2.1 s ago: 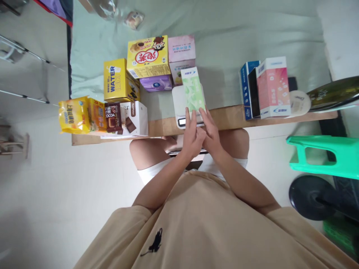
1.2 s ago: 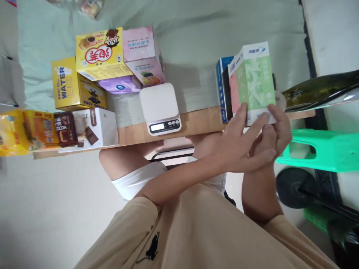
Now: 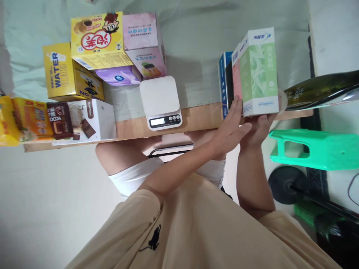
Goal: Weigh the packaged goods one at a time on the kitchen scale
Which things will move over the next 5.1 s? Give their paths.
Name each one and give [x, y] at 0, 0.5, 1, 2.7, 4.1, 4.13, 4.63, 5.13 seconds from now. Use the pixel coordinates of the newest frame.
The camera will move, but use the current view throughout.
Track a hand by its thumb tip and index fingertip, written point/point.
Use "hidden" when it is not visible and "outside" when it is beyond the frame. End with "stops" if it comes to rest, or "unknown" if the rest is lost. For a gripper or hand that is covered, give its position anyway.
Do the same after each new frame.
light green and white box: [260, 72] [255, 80] stops
yellow snack packet: [7, 121] [7, 121] [7, 121] [130, 110] [157, 100] stops
left hand: [253, 124]/[241, 94] [207, 139]/[210, 109] [48, 164]/[66, 163] unknown

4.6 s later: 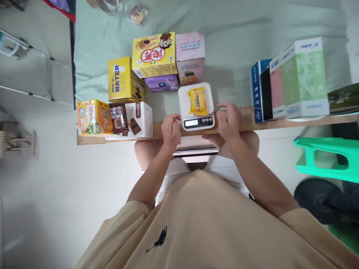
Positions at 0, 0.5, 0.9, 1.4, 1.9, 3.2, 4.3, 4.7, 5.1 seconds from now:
yellow snack packet: [197, 100] [197, 100] [222, 92] [332, 82] [321, 81] hidden hidden [317, 86] [317, 86]
orange and yellow soap pack: [93, 117] [93, 117] [93, 117] [93, 117] [93, 117] [89, 120] [61, 115] [181, 89] [193, 91]
left hand: [174, 118]/[181, 118] [199, 112]/[197, 102] [222, 123]/[221, 93] outside [335, 116]/[329, 92] [75, 136]/[80, 125] [42, 209]/[3, 148] [178, 138]/[176, 99] [195, 134]/[191, 97]
right hand: [218, 112]/[216, 108] [201, 109]/[199, 103] [240, 105]/[228, 94] outside/[357, 76] unknown

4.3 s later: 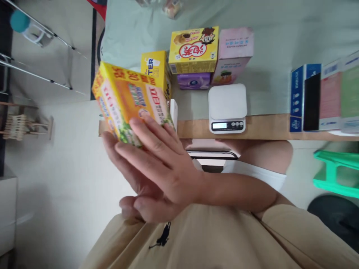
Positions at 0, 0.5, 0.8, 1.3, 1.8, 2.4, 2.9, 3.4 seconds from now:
orange and yellow soap pack: [135, 105] [231, 87] [236, 90] [235, 92] stops
left hand: [121, 209]/[91, 137] [228, 140]/[229, 97] [242, 137]/[240, 96] [238, 134]/[240, 98] [218, 127]/[220, 102] [208, 124]/[200, 133] [207, 124]/[203, 133] [204, 118]/[203, 121]
right hand: [126, 202]/[110, 147] [239, 130]/[246, 98] [249, 127]/[242, 103] [242, 125]/[238, 105] [242, 128]/[251, 106] [252, 118]/[250, 129] [255, 121]/[252, 129] [260, 121]/[255, 131]

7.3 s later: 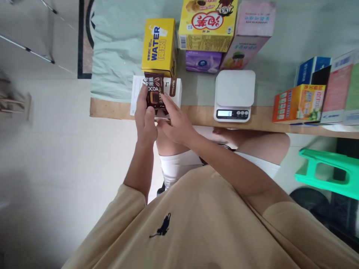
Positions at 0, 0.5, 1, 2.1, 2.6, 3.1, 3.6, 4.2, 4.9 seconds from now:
brown cocoa packet: [154, 90] [183, 94] [241, 87] [240, 89] [240, 89] [240, 89] [241, 91] [314, 94] [320, 96]
left hand: [148, 110]/[146, 86] [188, 130]/[188, 97] [248, 105]/[244, 86] [203, 110]/[201, 121] [210, 103]/[206, 111] [237, 94]/[232, 91] [244, 100]/[242, 93] [316, 127]/[307, 104] [325, 122]/[308, 108]
right hand: [159, 119]/[158, 95] [187, 128]/[187, 102] unknown

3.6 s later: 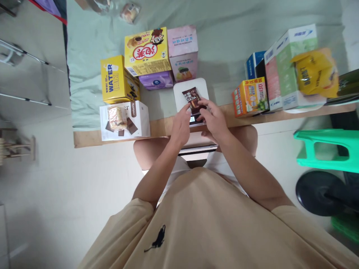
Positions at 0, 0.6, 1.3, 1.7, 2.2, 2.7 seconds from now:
brown cocoa packet: [192, 101] [249, 92] [257, 92] [257, 97] stops
small clear-wrapped pastry: [117, 118] [117, 118] [117, 118] [117, 118] [117, 120] [146, 108]
left hand: [188, 111]/[194, 102] [250, 124]/[246, 101] [262, 116]/[255, 103] [160, 134]/[167, 122] [102, 131]/[108, 118] unknown
right hand: [199, 111]/[195, 104] [247, 117]/[247, 104] [259, 120]/[260, 111] [203, 139]/[200, 134] [116, 138]/[116, 122] [144, 132]/[146, 118]

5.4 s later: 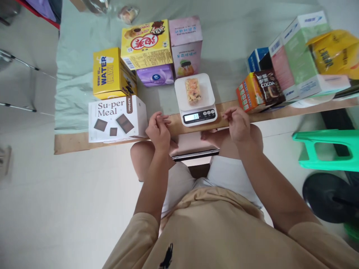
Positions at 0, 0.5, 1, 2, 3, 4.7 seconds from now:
small clear-wrapped pastry: [193, 90] [193, 90] [204, 87] [239, 101] [232, 103] hidden
white Super Meal box: [116, 119] [116, 119] [116, 119] [116, 119] [116, 119] [199, 80]
left hand: [157, 115]/[162, 114] [188, 102]/[188, 96] [211, 105]/[210, 94] [245, 121]/[244, 107] [111, 151]/[121, 139] [179, 112]/[178, 99]
right hand: [231, 112]/[224, 117] [209, 105]/[209, 98] [207, 106]/[205, 94] [243, 125]/[233, 125] [202, 141]/[197, 136] [223, 98]/[222, 80]

